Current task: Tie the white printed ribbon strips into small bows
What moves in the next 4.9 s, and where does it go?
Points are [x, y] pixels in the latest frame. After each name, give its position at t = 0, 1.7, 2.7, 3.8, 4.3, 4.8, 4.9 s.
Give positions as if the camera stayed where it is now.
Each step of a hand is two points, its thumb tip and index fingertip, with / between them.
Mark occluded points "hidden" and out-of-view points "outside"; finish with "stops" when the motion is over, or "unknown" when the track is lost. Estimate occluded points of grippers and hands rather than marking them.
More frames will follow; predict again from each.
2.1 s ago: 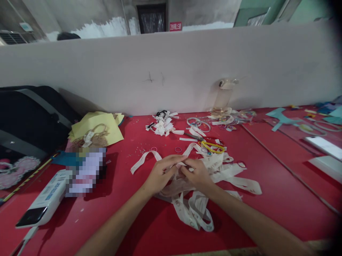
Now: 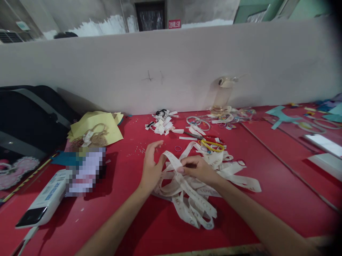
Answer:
short white printed ribbon strip: [174, 160] [164, 176] [159, 161] [164, 171] [168, 176] [164, 163] [164, 163]
left hand: [163, 154]/[164, 143] [170, 163]/[188, 187] [164, 158]/[176, 147] [176, 174]/[183, 152] [179, 176]/[189, 161] [170, 161]/[169, 144] [170, 159]/[168, 143]
right hand: [178, 170]/[183, 174] [176, 170]/[171, 170] [173, 173]/[170, 161] [177, 166]/[177, 169] [180, 163]/[177, 165] [176, 170]/[179, 172] [176, 172]/[180, 175]

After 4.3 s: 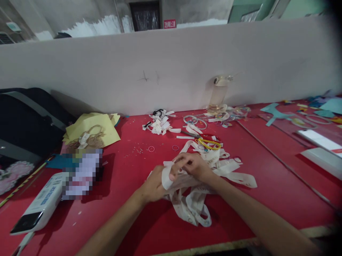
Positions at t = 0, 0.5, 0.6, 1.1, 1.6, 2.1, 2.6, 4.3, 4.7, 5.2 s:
short white printed ribbon strip: [167, 176] [162, 163] [162, 163] [161, 162] [165, 163] [164, 161] [162, 161] [172, 173] [171, 176] [164, 167]
left hand: [177, 175]/[187, 160] [168, 161]/[167, 144] [168, 159]/[166, 143] [162, 153]/[167, 145] [167, 154]/[163, 141] [162, 150]/[157, 140] [153, 144]/[165, 141] [181, 183]/[177, 183] [184, 181]/[195, 184] [170, 158]/[185, 164]
right hand: [178, 162]/[175, 164] [174, 170]/[177, 172] [174, 172]/[178, 174] [174, 176]/[183, 178] [177, 178]/[189, 184] [178, 171]/[179, 179] [177, 174]/[174, 182] [180, 172]/[167, 172] [177, 170]/[168, 168] [174, 167]/[171, 168]

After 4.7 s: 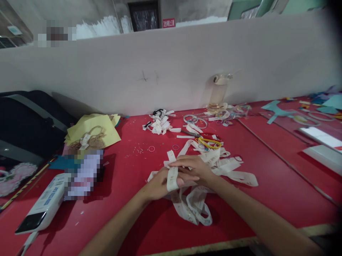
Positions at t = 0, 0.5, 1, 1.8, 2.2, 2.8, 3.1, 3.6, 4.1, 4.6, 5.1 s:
short white printed ribbon strip: [172, 176] [164, 167] [163, 165] [162, 161] [164, 161] [159, 164] [157, 164] [163, 161] [162, 183] [172, 177] [172, 172]
left hand: [184, 180]/[196, 184] [170, 158]/[185, 163] [165, 153]/[180, 160] [166, 152]/[181, 157] [167, 152]/[185, 161] [168, 156]/[179, 149] [160, 150]/[183, 154] [165, 151]/[167, 144] [183, 182]/[184, 180] [187, 185]/[197, 179] [183, 173]/[187, 155]
right hand: [177, 169]/[169, 167] [175, 167]/[172, 168] [174, 166]/[176, 169] [178, 157]/[176, 161] [194, 142]/[191, 145] [177, 168]/[177, 172] [178, 164]/[178, 169] [177, 169]/[177, 174] [180, 170]/[169, 170] [177, 164]/[173, 165] [177, 164]/[175, 164]

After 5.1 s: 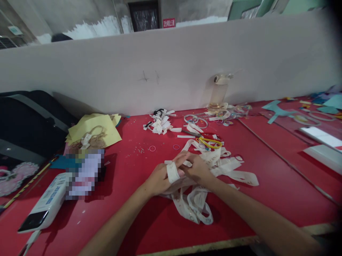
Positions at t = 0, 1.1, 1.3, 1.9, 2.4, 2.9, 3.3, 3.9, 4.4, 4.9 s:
short white printed ribbon strip: [173, 171] [173, 165] [174, 163] [172, 162] [169, 160] [169, 159] [169, 159] [169, 161] stops
left hand: [184, 172]/[188, 155] [180, 164]/[183, 149] [181, 166]/[184, 148] [177, 165]/[178, 144] [170, 166]/[173, 143] [170, 164]/[176, 147] [165, 163]/[175, 148] [163, 164]/[175, 148] [164, 165]/[170, 165] [175, 165]/[178, 155]
right hand: [178, 164]/[176, 163] [178, 181]/[175, 166] [175, 179]/[175, 164] [172, 177]/[171, 153] [171, 171]/[174, 162] [177, 165]/[174, 164] [181, 160]/[180, 159] [180, 163]/[175, 162] [180, 159]/[177, 157] [182, 156]/[181, 155]

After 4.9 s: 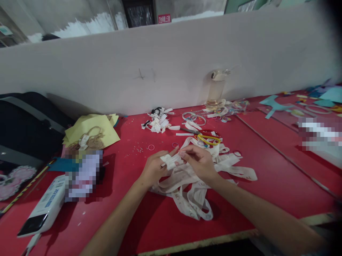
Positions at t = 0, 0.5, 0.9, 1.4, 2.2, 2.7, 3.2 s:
short white printed ribbon strip: [170, 161] [164, 154] [170, 159] [165, 161] [163, 160] [169, 164] [165, 159]
left hand: [174, 163]/[177, 153] [170, 151]/[172, 142] [177, 160]/[180, 151] [171, 157]/[174, 148] [170, 155]/[171, 146] [174, 162]/[182, 150] [169, 159]/[173, 143]
right hand: [181, 154]/[180, 153] [177, 153]/[176, 153] [178, 151]/[179, 154] [178, 154]/[178, 155] [166, 169]/[166, 163] [171, 166]/[169, 161] [173, 161]/[171, 165]

